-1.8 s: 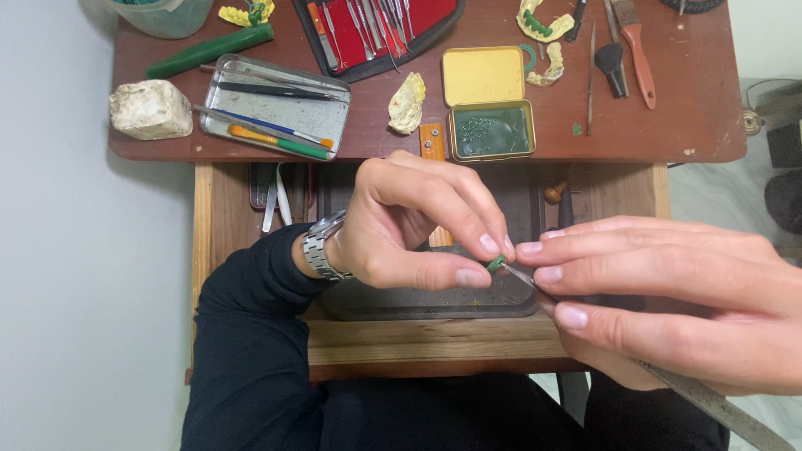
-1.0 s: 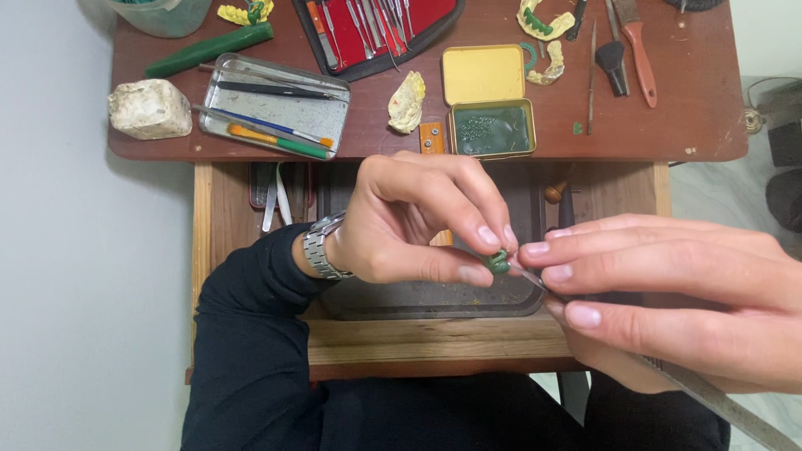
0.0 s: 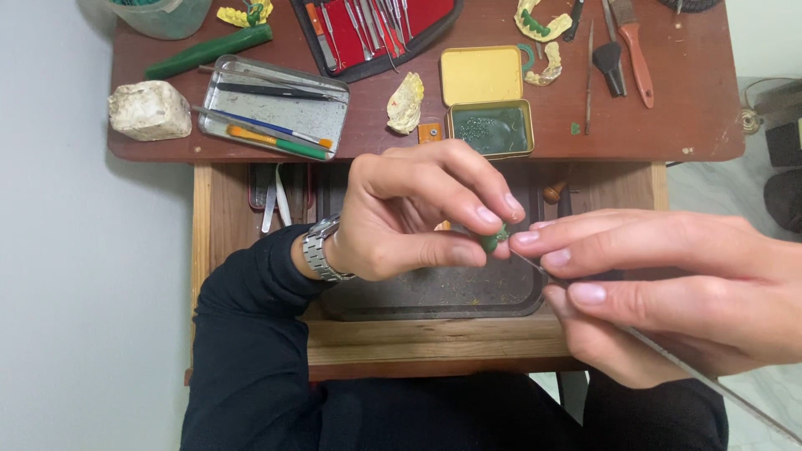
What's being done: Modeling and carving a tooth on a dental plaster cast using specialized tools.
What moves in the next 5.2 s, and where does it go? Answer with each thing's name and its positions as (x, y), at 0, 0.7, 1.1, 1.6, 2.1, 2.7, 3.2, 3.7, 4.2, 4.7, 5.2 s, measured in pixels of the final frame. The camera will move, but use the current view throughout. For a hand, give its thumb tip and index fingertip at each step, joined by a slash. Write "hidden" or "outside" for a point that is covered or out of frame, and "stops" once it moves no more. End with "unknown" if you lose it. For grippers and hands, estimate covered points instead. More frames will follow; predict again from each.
small green wax tooth piece: (495, 238) (491, 248) (493, 247) (499, 246) stops
left hand: (481, 260)/(480, 229) (491, 262)/(479, 247) (493, 256)/(483, 240) (491, 251)/(485, 246) (490, 255)/(488, 249) (497, 260)/(489, 249) (496, 262)/(489, 247) (496, 261)/(493, 248) (492, 260)/(489, 260) stops
right hand: (556, 306)/(587, 303) (546, 317)/(587, 312) (543, 304)/(579, 308) (541, 303)/(577, 299) (535, 308)/(572, 298) (539, 316)/(573, 306) (537, 312)/(570, 305) (541, 311)/(571, 305) (540, 313)/(576, 313) (539, 310)/(575, 302) (541, 316)/(579, 303)

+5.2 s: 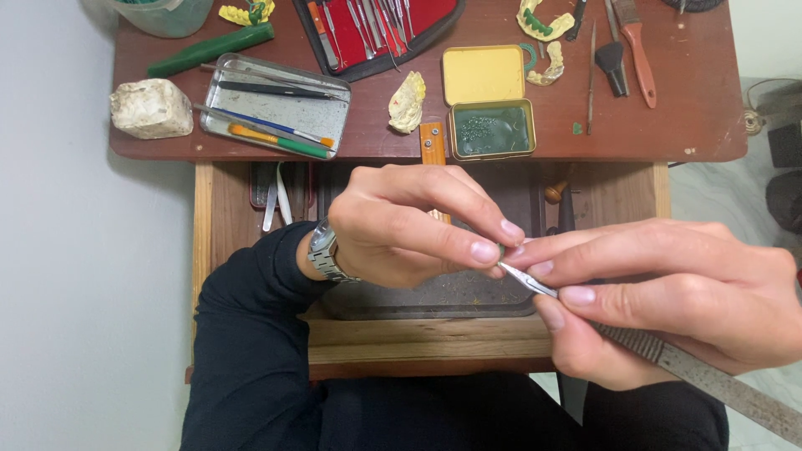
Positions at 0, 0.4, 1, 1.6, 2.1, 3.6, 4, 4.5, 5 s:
metal scalpel: (658, 352) (656, 351) (644, 359) (650, 359) (656, 351) (655, 350) (655, 355) (654, 359) (638, 354)
left hand: (493, 261)/(493, 256) (492, 260)/(487, 251) (483, 246)/(477, 260) (486, 247)/(485, 261) (490, 250)/(485, 261) (491, 256)/(490, 255) (486, 251)/(472, 251) (489, 258)/(480, 254) (491, 260)/(475, 261)
right hand: (542, 316)/(579, 303) (543, 318)/(579, 300) (534, 311)/(568, 307) (532, 307)/(561, 308) (542, 312)/(580, 301) (545, 316)/(583, 301) (550, 316)/(590, 302) (540, 314)/(582, 307) (533, 320)/(564, 309)

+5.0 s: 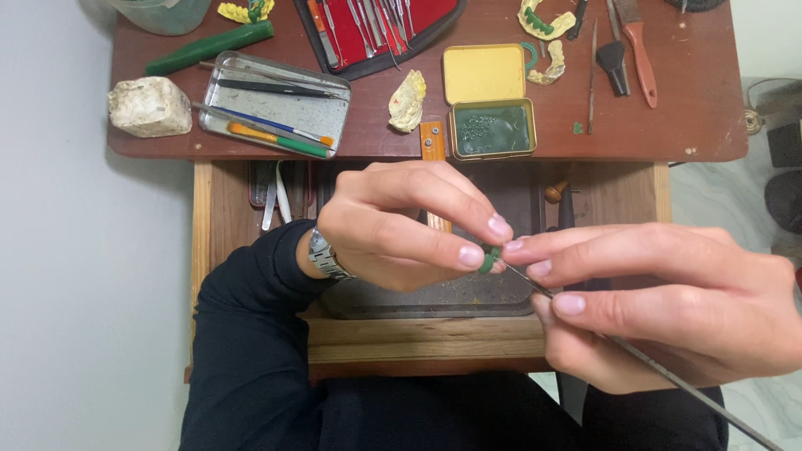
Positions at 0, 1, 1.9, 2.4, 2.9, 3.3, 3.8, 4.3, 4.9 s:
metal scalpel: (642, 356) (659, 357) (648, 341) (652, 343) (656, 342) (652, 355) stops
left hand: (492, 260)/(476, 262) (494, 262)/(484, 262) (487, 265)/(466, 239) (488, 265)/(468, 238) (489, 262)/(470, 240) (481, 263)/(456, 249) (488, 265)/(466, 251) (490, 263)/(474, 256) (497, 270)/(482, 257)
right hand: (534, 321)/(566, 310) (545, 312)/(579, 302) (533, 319)/(567, 313) (542, 334)/(563, 311) (543, 326)/(580, 315) stops

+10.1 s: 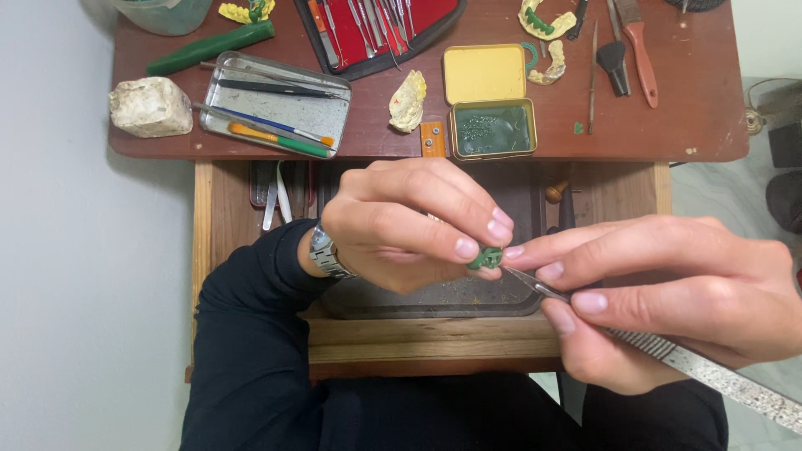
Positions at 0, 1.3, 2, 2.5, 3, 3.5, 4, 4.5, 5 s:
small green wax tooth piece: (485, 258) (487, 259) (487, 259) (485, 262) (485, 263) (483, 261) (482, 260) (478, 223) (470, 190)
metal scalpel: (659, 350) (657, 356) (656, 357) (661, 358) (659, 356) (655, 353) (651, 355) (697, 188) (594, 47)
left hand: (497, 270)/(472, 254) (500, 262)/(474, 258) (491, 253)/(473, 258) (501, 268)/(472, 256) (500, 268)/(472, 256) (502, 268)/(470, 254) (504, 268)/(471, 254) (481, 229)/(466, 230) (471, 198)/(449, 185)
right hand: (546, 310)/(601, 311) (532, 309)/(574, 312) (533, 312)/(571, 310) (540, 315)/(586, 315) (543, 316)/(583, 311) (537, 306)/(592, 303) (538, 314)/(583, 311) (589, 158)/(597, 140) (596, 88)/(621, 81)

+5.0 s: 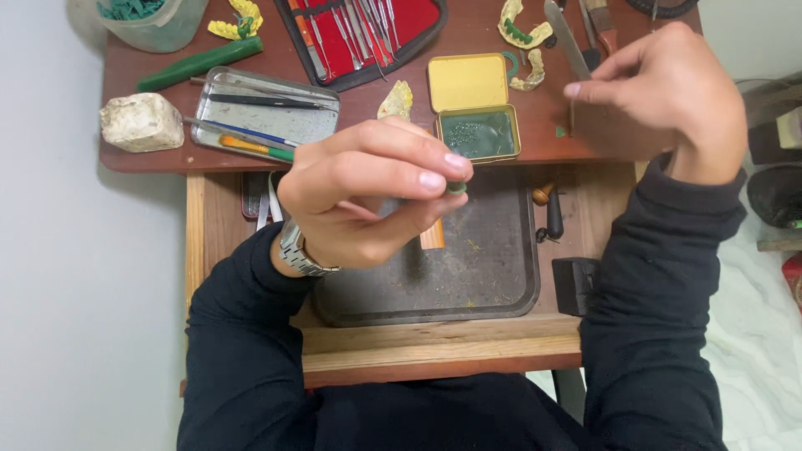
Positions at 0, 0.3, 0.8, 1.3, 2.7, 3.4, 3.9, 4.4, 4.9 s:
small green wax tooth piece: (456, 187) (456, 184) (433, 103) (404, 75) (463, 143) (491, 161) (494, 214) (478, 163) (476, 185)
yellowish half-arch dental plaster cast: (396, 103) (396, 103) (396, 103) (392, 133) hidden hidden (511, 212) (479, 136) hidden
left hand: (459, 195)/(435, 182) (457, 196)/(444, 196) (445, 118)/(427, 93) (417, 92)/(388, 48) (457, 173)/(427, 139) (488, 207)/(471, 123) (480, 217)/(476, 180) (468, 185)/(466, 69) (465, 227)/(418, 94)
right hand: (580, 92)/(603, 84) (567, 74)/(584, 79) (500, 75)/(506, 55) (396, 91)/(412, 79) (486, 148)/(511, 127) (518, 183)/(535, 123) (517, 203)/(512, 167) (572, 102)/(596, 95) (589, 76)/(615, 77)

